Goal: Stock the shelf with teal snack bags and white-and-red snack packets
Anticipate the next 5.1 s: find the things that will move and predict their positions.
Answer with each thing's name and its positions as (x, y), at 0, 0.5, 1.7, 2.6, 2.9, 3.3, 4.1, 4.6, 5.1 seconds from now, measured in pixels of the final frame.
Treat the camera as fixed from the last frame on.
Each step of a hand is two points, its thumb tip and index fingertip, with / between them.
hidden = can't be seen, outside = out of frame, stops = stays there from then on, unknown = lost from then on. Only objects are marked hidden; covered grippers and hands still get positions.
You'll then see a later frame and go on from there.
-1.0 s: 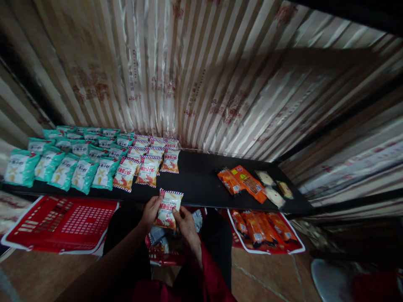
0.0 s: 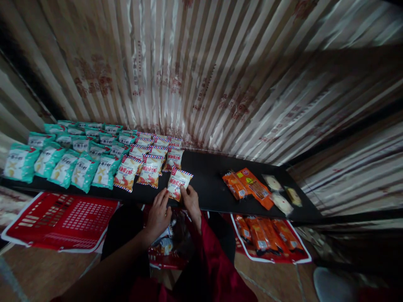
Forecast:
white-and-red snack packet: (179, 184) (177, 174) hidden (173, 167) (173, 167) stops
left hand: (167, 207)/(170, 192) (169, 200)/(171, 183) (168, 194)/(171, 180) (168, 194)/(171, 180) (169, 194)/(171, 180) (170, 203)/(175, 190) (165, 199)/(167, 190) (170, 182)/(170, 184) (167, 182)/(167, 184)
right hand: (181, 186)/(180, 186) (180, 176)/(179, 175) unknown

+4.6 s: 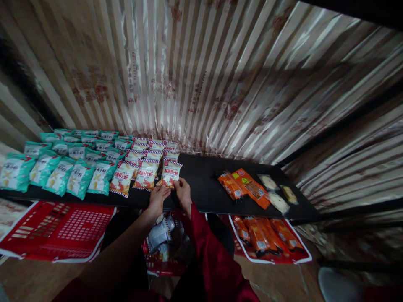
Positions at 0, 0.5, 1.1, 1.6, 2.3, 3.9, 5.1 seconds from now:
left hand: (166, 185)/(166, 187) (163, 185)/(163, 187) (165, 187)/(165, 189) (166, 187)/(165, 182) (168, 188)/(167, 182) (158, 256)/(163, 253) (157, 252)/(159, 251)
right hand: (175, 181)/(174, 179) (171, 183)/(172, 177) (174, 182)/(176, 175) (173, 182)/(175, 175) (174, 180)/(177, 175) (168, 252)/(163, 241) (169, 249)/(163, 245)

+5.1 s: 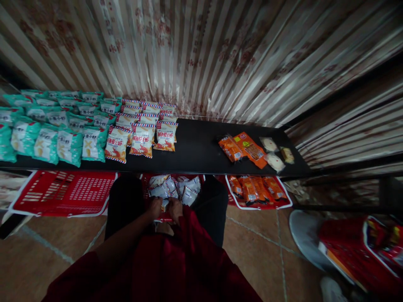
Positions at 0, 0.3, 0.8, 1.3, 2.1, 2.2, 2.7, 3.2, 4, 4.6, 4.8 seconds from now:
white-and-red snack packet: (164, 206) (165, 207) (162, 202) (163, 197) (163, 192) (163, 191) (160, 192) (158, 197) (158, 200) (160, 199) (164, 196)
left hand: (161, 206)/(163, 205) (160, 211)/(165, 207) (151, 210)/(159, 205) (150, 203)/(157, 201) (155, 194)/(154, 191) (155, 194)/(154, 191) (151, 195)/(149, 191) (149, 195)/(150, 190) (148, 187)/(149, 185) (150, 186)/(153, 182) (162, 196)/(166, 190)
right hand: (172, 203)/(166, 200) (173, 202)/(168, 197) (170, 198)/(167, 200) (172, 194)/(168, 194) (172, 192)/(175, 187) (171, 192)/(175, 187) (173, 189)/(171, 187) (170, 193)/(168, 195) (166, 199)/(166, 199) (166, 199)/(164, 199) (169, 196)/(166, 196)

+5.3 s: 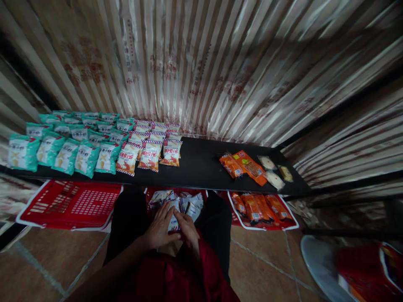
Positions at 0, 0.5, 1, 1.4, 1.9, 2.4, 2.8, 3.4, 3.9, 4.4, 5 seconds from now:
white-and-red snack packet: (171, 216) (169, 209) (164, 206) (162, 209) (160, 213) (162, 210) (164, 206) (166, 202) (174, 195) (173, 192) (173, 185)
left hand: (177, 234)/(175, 208) (170, 223)/(171, 203) (167, 214)/(166, 202) (165, 215)/(165, 206) (163, 219)/(165, 213) (165, 210)/(166, 204) (164, 204)/(164, 198) (164, 196)/(164, 194) (171, 206)/(170, 200) (169, 203)/(169, 198) (167, 196)/(167, 191)

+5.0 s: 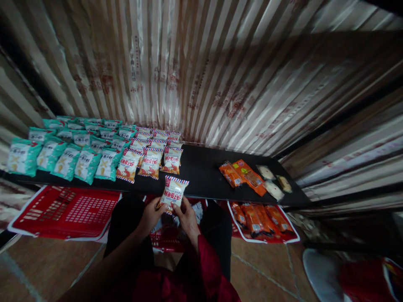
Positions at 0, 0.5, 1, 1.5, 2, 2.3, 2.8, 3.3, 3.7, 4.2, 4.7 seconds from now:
white-and-red snack packet: (173, 194) (175, 185) (175, 174) (173, 169) (172, 168) stops
left hand: (166, 205)/(166, 199) (165, 200)/(164, 190) (164, 200)/(166, 186) (163, 196)/(166, 185) (161, 192)/(167, 181) (162, 185)/(169, 175) (165, 182)/(174, 173) (163, 182)/(170, 172) (159, 183)/(164, 170) (153, 191)/(157, 180) (152, 187)/(157, 177)
right hand: (175, 205)/(176, 193) (176, 195)/(179, 185) (176, 182)/(179, 174) (175, 176)/(178, 168) (174, 176)/(176, 168) (174, 176)/(176, 169) (174, 176)/(178, 168) (171, 174)/(177, 167) stops

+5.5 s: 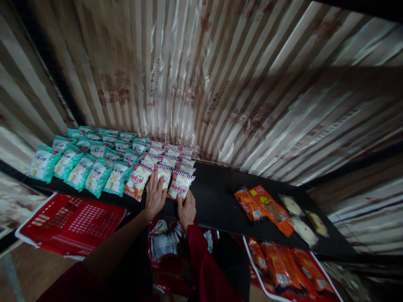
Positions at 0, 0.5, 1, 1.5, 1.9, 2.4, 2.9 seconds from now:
left hand: (164, 189)/(163, 176) (165, 190)/(164, 177) (181, 204)/(189, 194) stops
right hand: (180, 196)/(185, 188) (180, 195)/(189, 187) (187, 197)/(187, 188) (201, 188)/(196, 183) (199, 176)/(192, 171) unknown

